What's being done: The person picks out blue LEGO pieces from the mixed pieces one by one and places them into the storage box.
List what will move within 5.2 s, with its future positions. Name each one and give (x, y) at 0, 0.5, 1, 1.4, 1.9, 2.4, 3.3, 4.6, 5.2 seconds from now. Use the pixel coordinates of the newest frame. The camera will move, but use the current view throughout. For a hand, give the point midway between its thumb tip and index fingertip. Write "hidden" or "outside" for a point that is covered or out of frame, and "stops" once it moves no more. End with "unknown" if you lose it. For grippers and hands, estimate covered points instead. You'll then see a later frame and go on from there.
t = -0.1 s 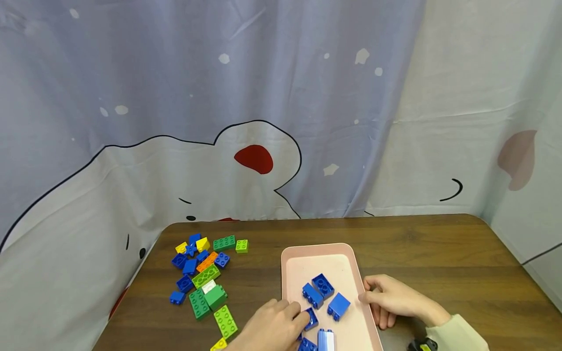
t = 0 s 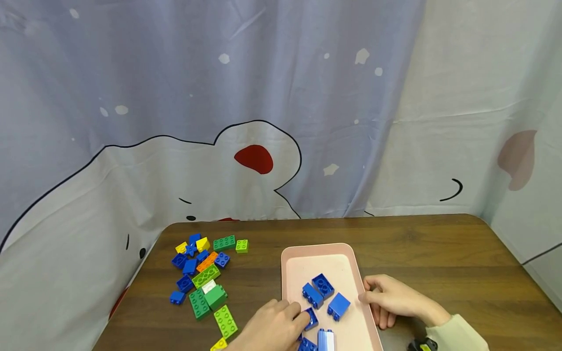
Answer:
blue square LEGO brick: (222, 259) (222, 259) (222, 259) (222, 259) (222, 259) (222, 259) hidden (228, 264) (238, 263)
left hand: (301, 329) (301, 330) (301, 328) (304, 324) (299, 309) (273, 279) (233, 257) (227, 261) (240, 259)

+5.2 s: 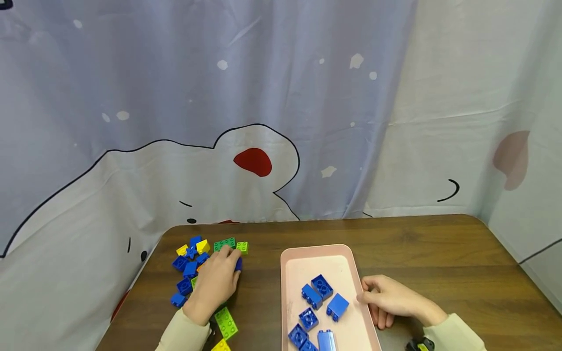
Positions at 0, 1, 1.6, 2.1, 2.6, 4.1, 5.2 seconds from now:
blue square LEGO brick: (238, 264) (276, 274) (289, 284) (293, 294) (295, 297) (295, 303) (295, 303)
left hand: (240, 261) (278, 270) (289, 279) (294, 289) (296, 293) (230, 274) (176, 293)

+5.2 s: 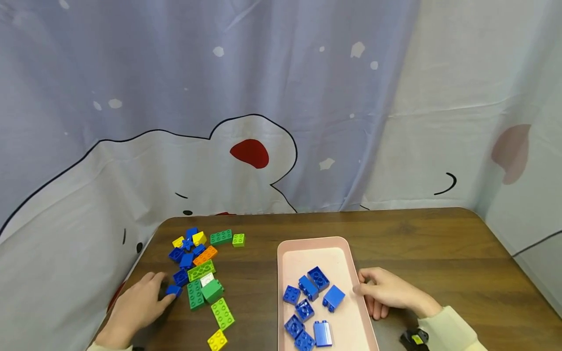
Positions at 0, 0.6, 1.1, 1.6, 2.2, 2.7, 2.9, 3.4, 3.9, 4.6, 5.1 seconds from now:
small blue LEGO brick: (173, 291) (174, 291) (177, 290) (188, 283) (247, 297) (298, 330) (313, 340) hidden hidden hidden hidden
left hand: (172, 285) (171, 292) (182, 289) (194, 282) (251, 294) (304, 326) (320, 340) (326, 349) (326, 350) (318, 331) (287, 284)

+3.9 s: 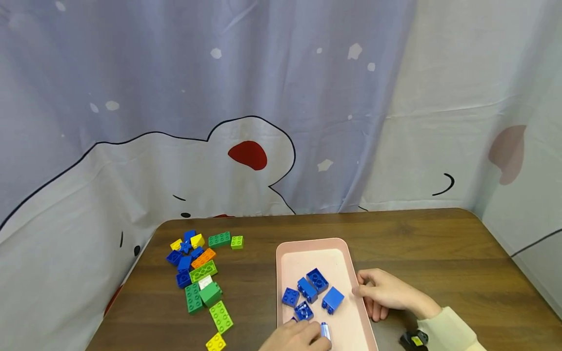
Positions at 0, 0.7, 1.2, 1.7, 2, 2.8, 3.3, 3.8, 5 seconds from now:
blue square LEGO brick: (184, 279) (184, 279) (184, 279) (184, 279) (185, 277) (187, 274) (188, 271) (210, 269) (267, 308)
left hand: outside (318, 333) (286, 286) (241, 258) (219, 257) (188, 271) (185, 271) (212, 264) (272, 304)

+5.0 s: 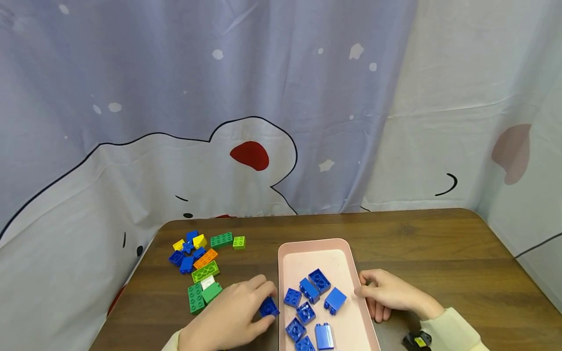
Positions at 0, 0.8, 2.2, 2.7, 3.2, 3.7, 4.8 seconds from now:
blue square LEGO brick: (269, 308) (291, 342) (292, 348) stops
long lime green LEGO brick: (205, 272) (205, 272) (205, 272) (205, 272) (205, 272) (205, 272) (194, 279)
left hand: (274, 304) (300, 339) (275, 285) (249, 260) (207, 257) (196, 262) (184, 274)

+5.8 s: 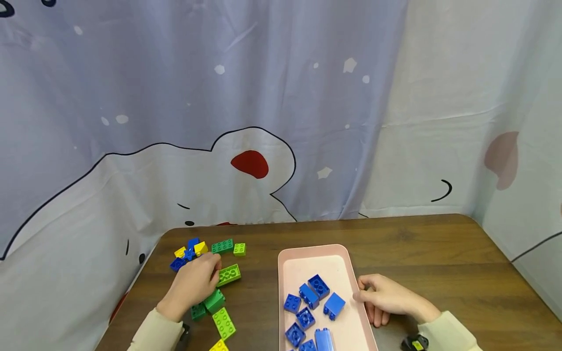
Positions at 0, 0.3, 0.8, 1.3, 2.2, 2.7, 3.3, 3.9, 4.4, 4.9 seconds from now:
blue LEGO brick: (185, 277) (184, 278) (185, 279) (186, 279) (189, 278) (192, 274) (224, 264) (263, 266) (286, 272) (292, 278)
left hand: (217, 270) (227, 274) (205, 268) (191, 276) (190, 275) (194, 270) (224, 260) (264, 262) (287, 266) (293, 268)

